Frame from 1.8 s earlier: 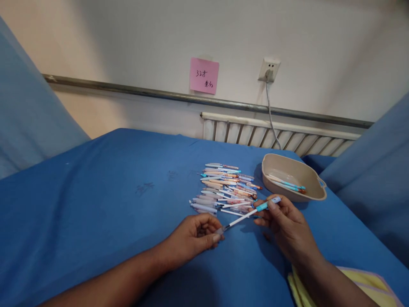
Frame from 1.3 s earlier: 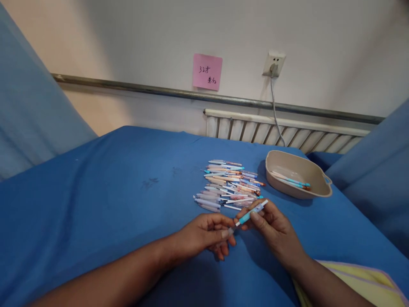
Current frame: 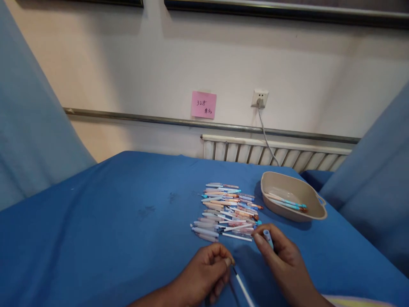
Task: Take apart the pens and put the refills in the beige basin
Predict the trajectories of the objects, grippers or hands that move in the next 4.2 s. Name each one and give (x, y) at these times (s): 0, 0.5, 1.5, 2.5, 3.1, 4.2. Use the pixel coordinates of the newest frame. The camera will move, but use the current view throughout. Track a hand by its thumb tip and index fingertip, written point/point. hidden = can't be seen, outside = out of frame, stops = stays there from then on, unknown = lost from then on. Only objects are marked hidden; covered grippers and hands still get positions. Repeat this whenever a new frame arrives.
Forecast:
white pen refill: (243, 287) (230, 303) (261, 236) (254, 245) (239, 266) (241, 265)
teal-ended pen upper barrel: (268, 239) (242, 302) (288, 223) (278, 229) (261, 245) (261, 245)
frosted pen lower barrel: hidden hidden (241, 255) (235, 263) (228, 279) (228, 282)
left hand: (236, 255)/(232, 260) (236, 237)/(235, 238) (246, 263)/(245, 258) (242, 263)/(246, 265) (245, 268)/(247, 267) (245, 273)/(247, 268)
right hand: (255, 233)/(252, 238) outside/(243, 300) (275, 222)/(274, 219) (265, 229)/(265, 236) (249, 248)/(253, 258) (248, 247)/(254, 259)

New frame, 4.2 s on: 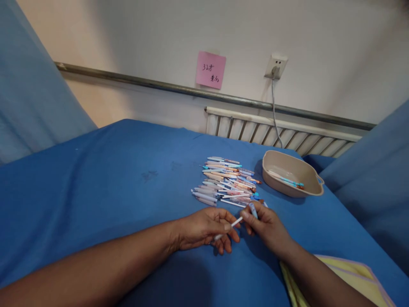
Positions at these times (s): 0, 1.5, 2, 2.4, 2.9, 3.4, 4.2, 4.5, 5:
white pen refill: (233, 224) (202, 185) (219, 209) (226, 217) (223, 228) hidden hidden hidden hidden
teal-ended pen upper barrel: (253, 211) (256, 203) (252, 201) (247, 213) (238, 225) (229, 227) (230, 229) (232, 221) (240, 221)
frosted pen lower barrel: (220, 235) hidden (208, 213) (211, 220) (216, 229) (219, 227) (221, 229) (218, 220) (217, 222)
left hand: (236, 230)/(238, 228) (208, 190)/(207, 194) (219, 212)/(219, 218) (222, 223)/(221, 231) (230, 236)/(230, 227) (226, 236)/(230, 224) (227, 238)/(234, 222) (227, 223)/(227, 216) (229, 225)/(222, 227)
right hand: (241, 211)/(245, 221) (249, 202)/(245, 208) (257, 196)/(255, 205) (243, 210)/(245, 216) (236, 230)/(234, 229) (233, 228)/(234, 232) (233, 227)/(235, 235) (238, 220)/(240, 231) (237, 224)/(237, 227)

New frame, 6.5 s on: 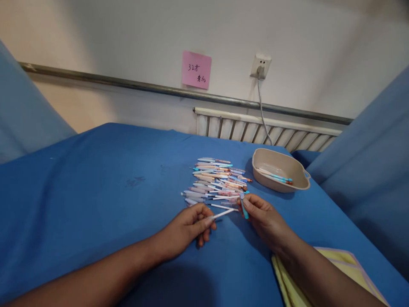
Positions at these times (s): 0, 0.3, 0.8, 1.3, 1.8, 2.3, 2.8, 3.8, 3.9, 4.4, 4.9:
white pen refill: (221, 214) (222, 216) (220, 216) hidden hidden hidden hidden (223, 220) (231, 208) (229, 216) (227, 210)
teal-ended pen upper barrel: (244, 206) (245, 203) (240, 207) (233, 222) (233, 224) (233, 223) (232, 223) (246, 213) (257, 201) (249, 215) (248, 211)
frosted pen lower barrel: (207, 221) (209, 220) (206, 221) (208, 227) (208, 229) (208, 226) (208, 226) (210, 222) (208, 215) (206, 208) (203, 213)
left hand: (217, 220)/(213, 224) (219, 221)/(214, 223) (217, 221)/(213, 222) (220, 231)/(217, 231) (220, 232)/(216, 233) (219, 231)/(219, 231) (220, 231)/(219, 230) (217, 224)/(214, 223) (213, 217)/(211, 216) (210, 208)/(208, 208) (212, 214)/(211, 212)
right hand: (244, 200)/(241, 207) (247, 194)/(245, 206) (237, 207)/(238, 211) (229, 227)/(228, 229) (230, 228)/(228, 229) (229, 227)/(229, 230) (229, 227)/(228, 227) (236, 217)/(238, 217) (246, 206)/(248, 206) (246, 219)/(244, 218) (243, 214)/(238, 213)

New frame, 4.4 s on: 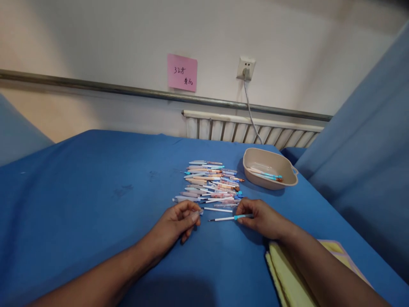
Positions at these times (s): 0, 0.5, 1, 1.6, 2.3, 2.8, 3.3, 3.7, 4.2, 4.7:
white pen refill: (223, 219) (221, 213) (223, 215) (226, 209) (220, 213) (214, 227) (213, 230) (211, 236) (215, 227) (220, 225)
teal-ended pen upper barrel: (243, 217) (241, 213) (241, 213) (238, 212) (237, 214) (234, 224) (233, 224) (240, 218) (237, 221) hidden
frosted pen lower barrel: (197, 214) (195, 219) (194, 223) (190, 220) (190, 217) stops
frosted pen lower barrel: hidden hidden hidden hidden (194, 215) (189, 222) (193, 232) (186, 236) (188, 231) (194, 231)
left hand: (203, 213)/(201, 214) (205, 219)/(205, 217) (205, 226)/(203, 221) (196, 226)/(199, 217) (193, 225)/(192, 226) (202, 230)/(200, 227) (199, 238)/(195, 247) (193, 241)/(184, 249) (196, 237)/(190, 247) (204, 237)/(201, 240)
right hand: (240, 221)/(238, 220) (236, 216)/(231, 215) (235, 216)/(231, 215) (238, 213)/(234, 212) (235, 214)/(233, 213) (228, 227)/(225, 229) (228, 229)/(223, 230) (234, 221)/(231, 224) (235, 213)/(233, 216) (226, 223)/(226, 227)

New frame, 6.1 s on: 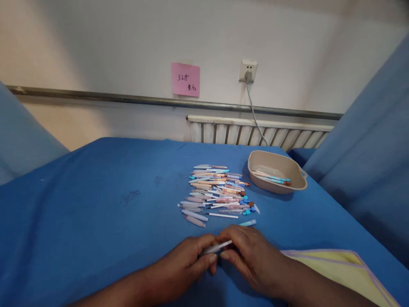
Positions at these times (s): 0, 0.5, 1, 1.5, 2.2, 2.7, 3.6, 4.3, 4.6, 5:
white pen refill: (222, 246) (210, 214) (211, 214) (212, 216) (211, 220) (213, 224) hidden hidden hidden hidden
frosted pen lower barrel: (212, 250) (204, 223) (204, 224) (202, 224) (198, 228) (198, 231) (203, 236) (204, 242) stops
pink and brown pen upper barrel: hidden hidden hidden (235, 208) (234, 211) (234, 217) (226, 228) (229, 234) stops
left hand: (221, 257)/(224, 264) (212, 228)/(215, 227) (212, 227)/(214, 225) (210, 227)/(210, 236) (207, 230)/(214, 234) (208, 232)/(214, 237) (211, 240)/(214, 249) (214, 246)/(217, 250) stops
right hand: (223, 258)/(216, 248) (241, 212)/(236, 212) (240, 216)/(237, 215) (244, 209)/(240, 209) (246, 210)/(241, 211) (245, 212)/(241, 214) (236, 226)/(229, 225) (231, 240)/(229, 237) (229, 243)/(230, 239) (229, 243)/(228, 236)

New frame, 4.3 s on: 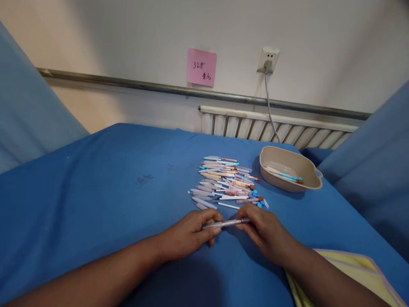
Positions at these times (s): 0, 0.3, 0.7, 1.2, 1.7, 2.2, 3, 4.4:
frosted pen lower barrel: (213, 226) (212, 226) (211, 225) (211, 226) (213, 231) (210, 223) (215, 220) (210, 215)
pink and brown pen upper barrel: (237, 222) (238, 224) (239, 223) (238, 225) (231, 232) (234, 225) (230, 220) (235, 218)
left hand: (222, 231)/(224, 235) (221, 231)/(222, 235) (223, 232)/(222, 234) (224, 234)/(222, 236) (225, 235)/(225, 240) (224, 229)/(222, 232) (228, 227)/(227, 230) (220, 221)/(219, 221)
right hand: (239, 227)/(237, 224) (236, 230)/(237, 226) (237, 230)/(236, 223) (235, 231)/(235, 227) (233, 232)/(236, 232) (231, 230)/(231, 225) (234, 221)/(235, 226) (231, 225)/(233, 221)

